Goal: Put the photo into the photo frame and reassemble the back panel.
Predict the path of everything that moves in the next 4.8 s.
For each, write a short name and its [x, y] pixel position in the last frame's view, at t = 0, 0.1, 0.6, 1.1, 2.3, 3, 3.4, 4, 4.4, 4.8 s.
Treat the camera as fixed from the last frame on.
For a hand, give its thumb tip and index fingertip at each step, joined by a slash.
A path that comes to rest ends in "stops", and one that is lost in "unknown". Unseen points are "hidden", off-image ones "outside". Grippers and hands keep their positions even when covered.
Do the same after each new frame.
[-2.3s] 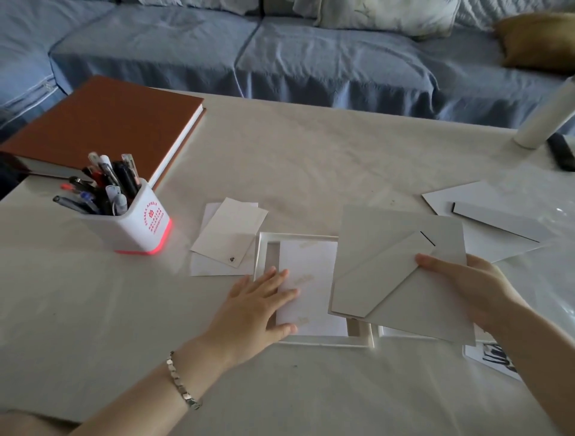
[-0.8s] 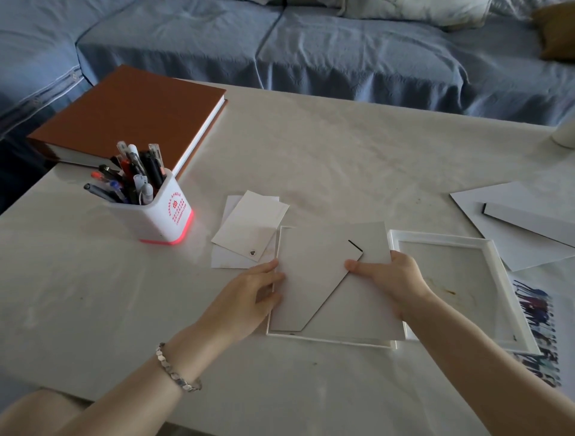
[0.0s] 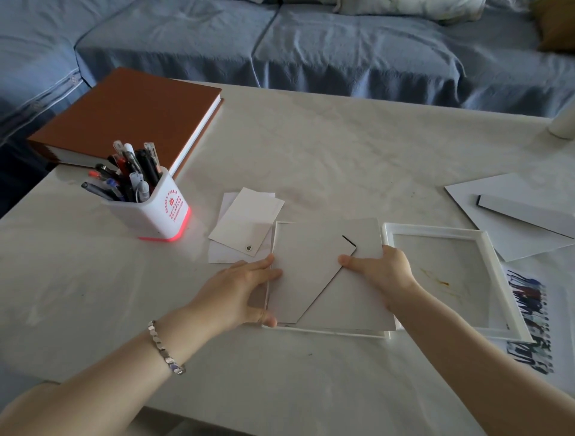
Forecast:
white square photo frame: [327, 280] [327, 280] [327, 280] [327, 280] [324, 279] [338, 266] [351, 274] [353, 284] [362, 291] [350, 288]
white back panel with stand: [330, 274] [330, 274] [321, 277] [318, 276] [317, 279] [327, 265] [330, 274] [330, 285] [344, 289] [335, 288]
left hand: [280, 318]/[285, 262] [279, 318]/[284, 262] [327, 320]/[310, 251] [324, 334]/[318, 257] [325, 324]/[315, 257] [335, 260]/[318, 201] [366, 205]/[359, 190] [383, 217]/[380, 209] [309, 225]/[311, 221] [346, 225]/[324, 223]
right hand: [335, 257]/[350, 254] [335, 257]/[351, 254] [325, 258]/[341, 254] [361, 260]/[370, 283] [356, 307]/[360, 295] [385, 261]/[377, 241] [388, 238]/[386, 226] [393, 222]/[396, 213] [412, 228]/[408, 219] [401, 229]/[396, 221]

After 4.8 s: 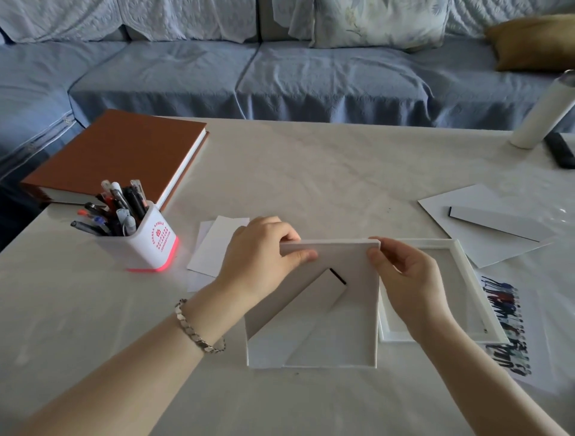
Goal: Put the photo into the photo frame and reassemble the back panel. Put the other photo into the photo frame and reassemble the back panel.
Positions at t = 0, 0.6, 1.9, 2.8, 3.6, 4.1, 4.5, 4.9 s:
white square photo frame: [312, 304] [308, 276] [304, 248] [300, 254] stops
white back panel with stand: [312, 306] [308, 276] hidden hidden hidden hidden hidden hidden
gray-toned photo: hidden hidden [304, 244] [297, 253] stops
white square photo frame: [434, 290] [434, 290] [434, 290] [417, 296] [388, 302] stops
colorful group photo: [510, 326] [510, 326] [510, 326] [510, 326] [516, 330] [538, 275] [463, 282] [417, 273]
left hand: [317, 245]/[299, 244] [278, 233]/[263, 220] [260, 219]/[268, 225] [358, 295]/[351, 283] [335, 308]/[340, 308] [397, 325]/[381, 291] [398, 293]/[398, 287] [368, 287]/[345, 239]
right hand: [369, 245]/[363, 238] [353, 276]/[355, 268] [328, 304]/[332, 270] [475, 295]/[467, 279] [487, 323]/[541, 322] [530, 253]/[529, 243] [478, 255]/[459, 257] [453, 271]/[470, 243]

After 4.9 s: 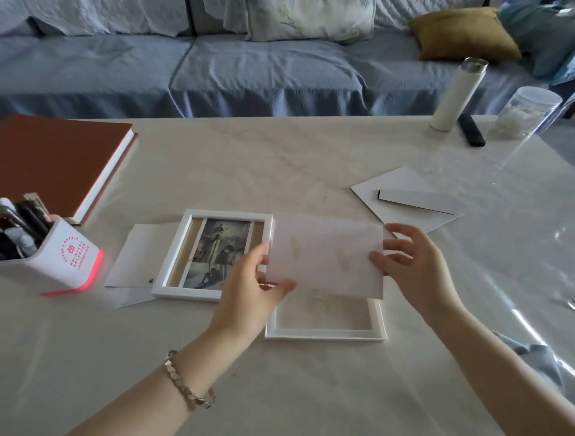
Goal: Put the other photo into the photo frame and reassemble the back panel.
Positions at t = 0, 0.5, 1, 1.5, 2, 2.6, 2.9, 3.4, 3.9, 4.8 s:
colorful group photo: [325, 257] [320, 276] [318, 285] [318, 283] [319, 282] stops
white back panel with stand: [406, 201] [406, 201] [406, 201] [406, 201] [406, 201] [406, 201] [406, 201] [412, 192] [449, 123] [351, 256]
left hand: [294, 277]/[270, 232] [283, 322]/[286, 299] [279, 324]/[283, 308] [289, 311]/[288, 296] [286, 328]/[286, 302] [303, 283]/[296, 278] [303, 276]/[296, 272] [311, 228]/[312, 231] [343, 202]/[319, 191] [277, 307]/[277, 290]
right hand: [370, 250]/[382, 222] [349, 298]/[345, 279] [350, 303]/[341, 285] [349, 304]/[342, 279] [351, 307]/[343, 278] [394, 238]/[407, 238] [408, 242]/[404, 220] [411, 211]/[413, 183] [424, 171]/[439, 147] [382, 250]/[390, 251]

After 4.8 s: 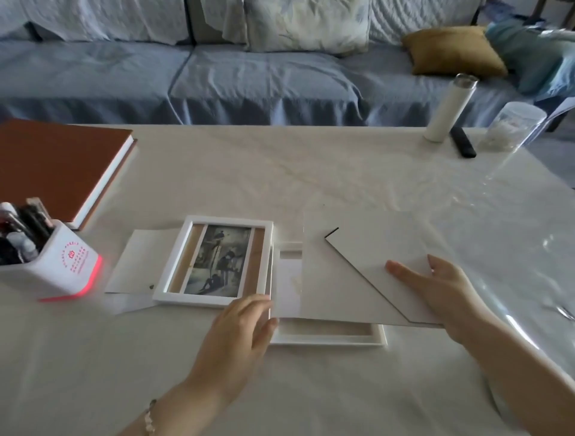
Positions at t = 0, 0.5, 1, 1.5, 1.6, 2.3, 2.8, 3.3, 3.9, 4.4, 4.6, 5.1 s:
white back panel with stand: [370, 268] [339, 293] [325, 290] [324, 291] [324, 291] [324, 290] [323, 291] [327, 292] [342, 288] [360, 284] stops
left hand: [281, 316]/[279, 299] [276, 328]/[278, 324] [283, 325]/[277, 301] [275, 349]/[275, 329] [274, 354]/[277, 334] [259, 350]/[278, 330] [258, 353]/[280, 338] [335, 347]/[333, 271] [329, 343]/[342, 277] [333, 349]/[341, 274] stops
right hand: [384, 259]/[391, 260] [355, 284]/[366, 277] [340, 282]/[352, 275] [339, 283]/[356, 275] [338, 282]/[357, 275] [337, 282]/[355, 276] [338, 283]/[354, 278] [338, 282]/[357, 273] [368, 312]/[359, 292] [375, 305]/[365, 294] [374, 299]/[367, 280] [383, 312]/[362, 293]

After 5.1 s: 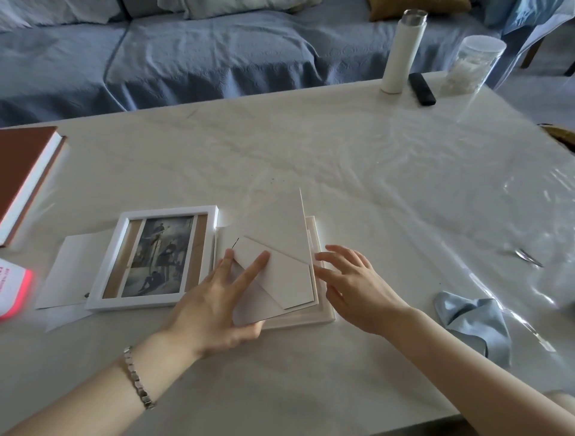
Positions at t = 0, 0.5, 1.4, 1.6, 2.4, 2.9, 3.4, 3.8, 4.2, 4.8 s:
white square photo frame: [273, 275] [273, 275] [273, 275] [273, 275] [273, 275] [269, 274] [275, 257] [254, 231] [223, 225] [218, 225]
white back panel with stand: [269, 261] [269, 260] [271, 269] [272, 270] [271, 272] [270, 272] [276, 257] [256, 231] [226, 225] [221, 225]
left hand: [266, 331]/[268, 250] [264, 331]/[266, 253] [283, 305]/[268, 246] [283, 305]/[268, 246] [246, 307]/[215, 275] [237, 311]/[214, 287] [239, 299]/[231, 277] [213, 286]/[195, 261] [187, 282]/[186, 271] [180, 285]/[177, 269]
right hand: [330, 281]/[308, 265] [315, 291]/[306, 274] [339, 270]/[324, 267] [327, 275]/[321, 254] [315, 286]/[320, 254] [312, 289]/[315, 269] [319, 291]/[329, 249] [300, 276]/[302, 241] [267, 286]/[272, 240] [268, 287]/[270, 243]

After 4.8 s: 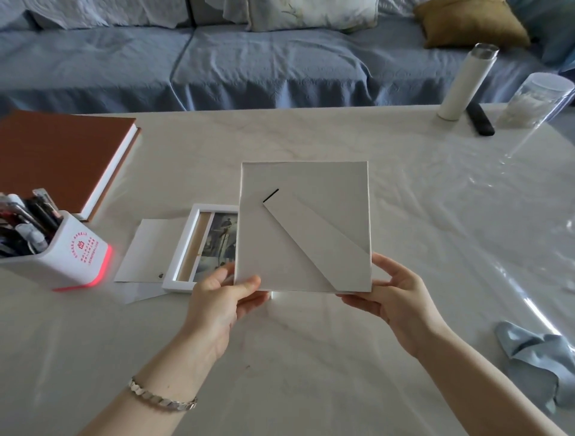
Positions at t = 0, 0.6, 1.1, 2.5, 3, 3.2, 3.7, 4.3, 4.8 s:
white square photo frame: [305, 227] [314, 233] [334, 253] [372, 303] [364, 300] [356, 302] [362, 241] [336, 219] [352, 265]
white back panel with stand: [305, 227] [314, 233] [334, 253] [372, 303] [364, 300] [355, 302] [354, 239] hidden hidden
left hand: [261, 279]/[259, 263] [270, 286]/[266, 270] [274, 290]/[268, 274] [325, 243]/[321, 241] [304, 249]/[296, 248] [301, 241]/[292, 252] [386, 281]/[350, 223] [320, 254]/[319, 237] [286, 235]/[299, 250]
right hand: [346, 292]/[349, 251] [362, 284]/[355, 269] [385, 252]/[382, 253] [416, 249]/[410, 244] [414, 247]/[405, 247] [409, 250]/[407, 252] [382, 211]/[399, 230] [357, 229]/[368, 223] [414, 247]/[393, 259]

